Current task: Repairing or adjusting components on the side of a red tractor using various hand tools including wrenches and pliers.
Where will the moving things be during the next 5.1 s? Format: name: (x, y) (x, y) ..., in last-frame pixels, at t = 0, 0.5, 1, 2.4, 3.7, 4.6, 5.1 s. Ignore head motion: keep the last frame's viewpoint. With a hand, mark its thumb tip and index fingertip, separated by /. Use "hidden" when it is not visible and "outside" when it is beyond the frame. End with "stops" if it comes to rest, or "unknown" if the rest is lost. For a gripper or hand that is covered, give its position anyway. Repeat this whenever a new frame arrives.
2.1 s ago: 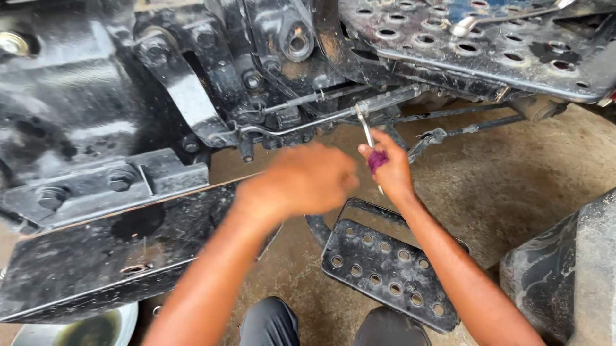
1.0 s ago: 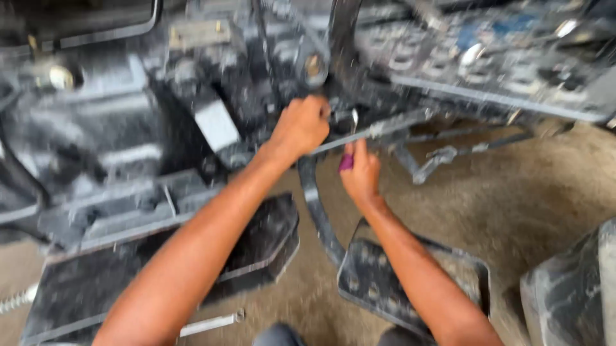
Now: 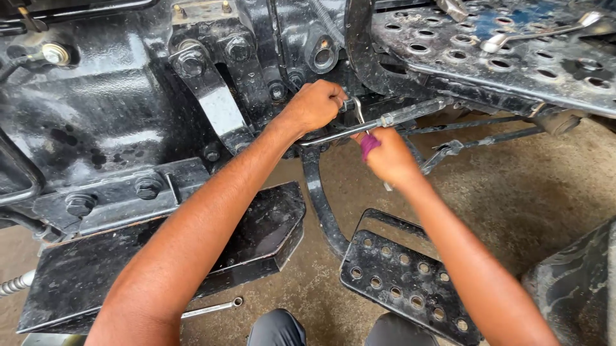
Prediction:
silver open-end wrench: (368, 137) (363, 153) (370, 135) (361, 143) (369, 150) (356, 153) (426, 69)
left hand: (336, 100)/(343, 97) (341, 100)/(344, 104) (338, 101)/(345, 100) (338, 102)/(343, 98) (344, 105)/(336, 99) (338, 97)/(340, 88) (353, 56)/(349, 3)
right hand: (357, 139)/(355, 143) (359, 156)/(354, 151) (362, 140)/(356, 139) (355, 128)/(342, 124) (360, 131)/(351, 136) (349, 141)/(343, 141) (407, 83)/(423, 82)

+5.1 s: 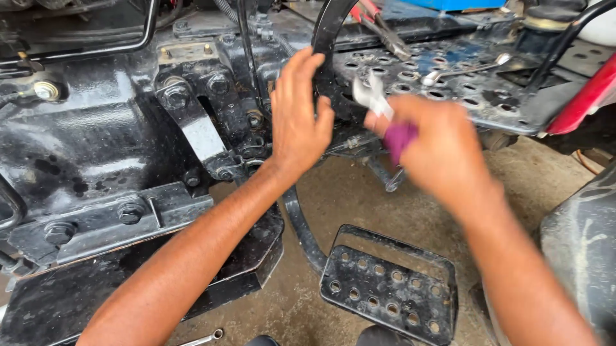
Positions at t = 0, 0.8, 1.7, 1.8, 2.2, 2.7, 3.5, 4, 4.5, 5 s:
silver open-end wrench: (384, 110) (410, 74) (437, 99) (441, 96) (441, 99) (386, 95) hidden hidden hidden hidden
curved black clutch pedal lever: (325, 38) (340, 5) (333, 48) (333, 52) (336, 53) (340, 42) (329, 58) (331, 70) (333, 50) (334, 49)
left hand: (323, 100)/(316, 59) outside outside outside outside outside/(353, 3) (330, 44)/(333, 54) (314, 117)/(322, 115) (314, 107)/(318, 101) (316, 110)/(319, 107)
right hand: (369, 122)/(383, 120) (384, 29)/(397, 23) (349, 61)/(354, 60) (348, 63)/(356, 61) (353, 67)/(350, 65) (366, 61)/(356, 60) outside/(371, 3) (388, 2)/(393, 19) (375, 5)/(379, 25) outside/(383, 17)

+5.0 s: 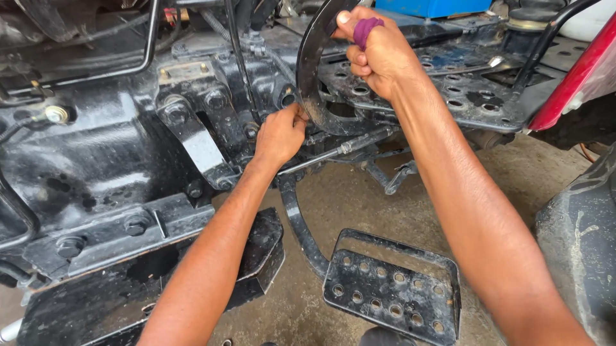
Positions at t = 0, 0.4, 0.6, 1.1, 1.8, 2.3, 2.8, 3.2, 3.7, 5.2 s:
curved black clutch pedal lever: (308, 62) (311, 70) (310, 74) (308, 76) (300, 78) (305, 63) (305, 57) (296, 71) (301, 75) (300, 63)
left hand: (298, 120)/(302, 117) (305, 130)/(308, 127) (314, 129)/(308, 139) (321, 135)/(311, 147) (303, 121)/(303, 123) (306, 127)/(305, 129) (308, 135)/(306, 135) (307, 137)/(305, 134) (317, 147)/(308, 149) (304, 124)/(301, 121)
right hand: (344, 14)/(349, 31) (357, 11)/(350, 25) (356, 17)/(363, 29) (355, 20)/(361, 35) (334, 26)/(333, 32) (341, 10)/(348, 29) (342, 7)/(341, 18) (330, 21)/(331, 37) (344, 18)/(329, 22) (331, 19)/(339, 37)

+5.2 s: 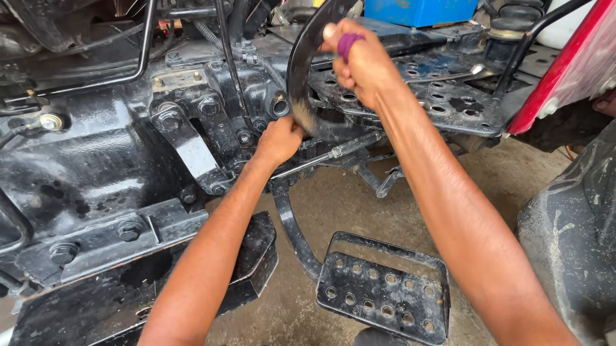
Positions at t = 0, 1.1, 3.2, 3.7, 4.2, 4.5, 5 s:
curved black clutch pedal lever: (298, 69) (333, 57) hidden hidden (289, 98) stops
left hand: (302, 127)/(299, 125) outside (282, 98)/(289, 89) (304, 139)/(301, 128) (301, 135)/(300, 128) (303, 139)/(304, 131) (303, 138)/(305, 133)
right hand: (327, 28)/(334, 45) outside unknown

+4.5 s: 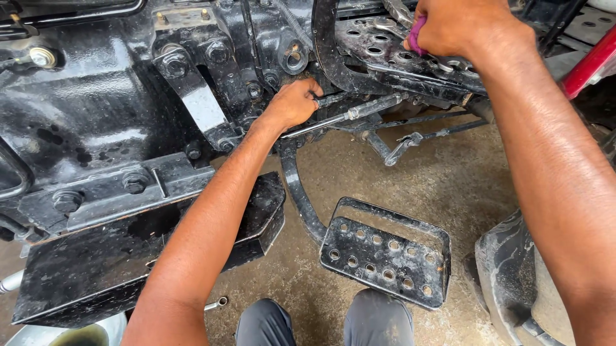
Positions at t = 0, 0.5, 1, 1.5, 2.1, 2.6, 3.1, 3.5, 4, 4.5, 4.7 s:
silver open-end wrench: (404, 40) (417, 44) (449, 31) (352, 159) (326, 140) (328, 143) (336, 143) (330, 138) (336, 152) (330, 135) (327, 132)
right hand: (420, 36)/(414, 31) (437, 44)/(429, 28) (459, 47)/(447, 43) (346, 169)/(338, 167) (322, 147)/(320, 148) (316, 141)/(312, 141) (333, 136)/(322, 136) (327, 129)/(318, 134) (330, 140)/(316, 142) (327, 132)/(317, 122) (325, 127)/(317, 115)

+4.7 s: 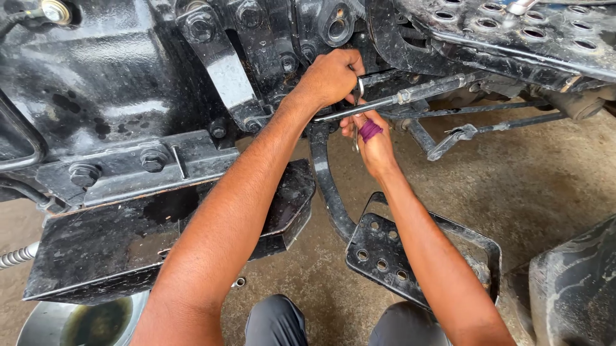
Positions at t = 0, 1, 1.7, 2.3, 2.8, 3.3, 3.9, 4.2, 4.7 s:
silver open-end wrench: (357, 115) (356, 118) (348, 117) (352, 117) (346, 125) (342, 137) (341, 126) (343, 113) (336, 115)
dark threaded linkage rod with nut: (365, 82) (361, 84) (356, 85) (352, 89) (346, 93) (343, 93) (340, 92) (343, 92) (343, 96)
left hand: (348, 73)/(360, 75) (348, 72)/(360, 76) (373, 68)/(362, 79) (390, 83)/(372, 97) (385, 87)/(367, 104) (381, 82)/(364, 102) (379, 82)/(364, 101) (379, 82)/(362, 100) (380, 81)/(363, 85)
right hand: (355, 110)/(348, 97) (355, 112)/(342, 105) (351, 119)/(339, 140) (353, 121)/(346, 143) (348, 130)/(334, 143) (339, 147)/(332, 138) (337, 130)/(327, 126) (337, 119)/(327, 127) (331, 116)/(333, 107)

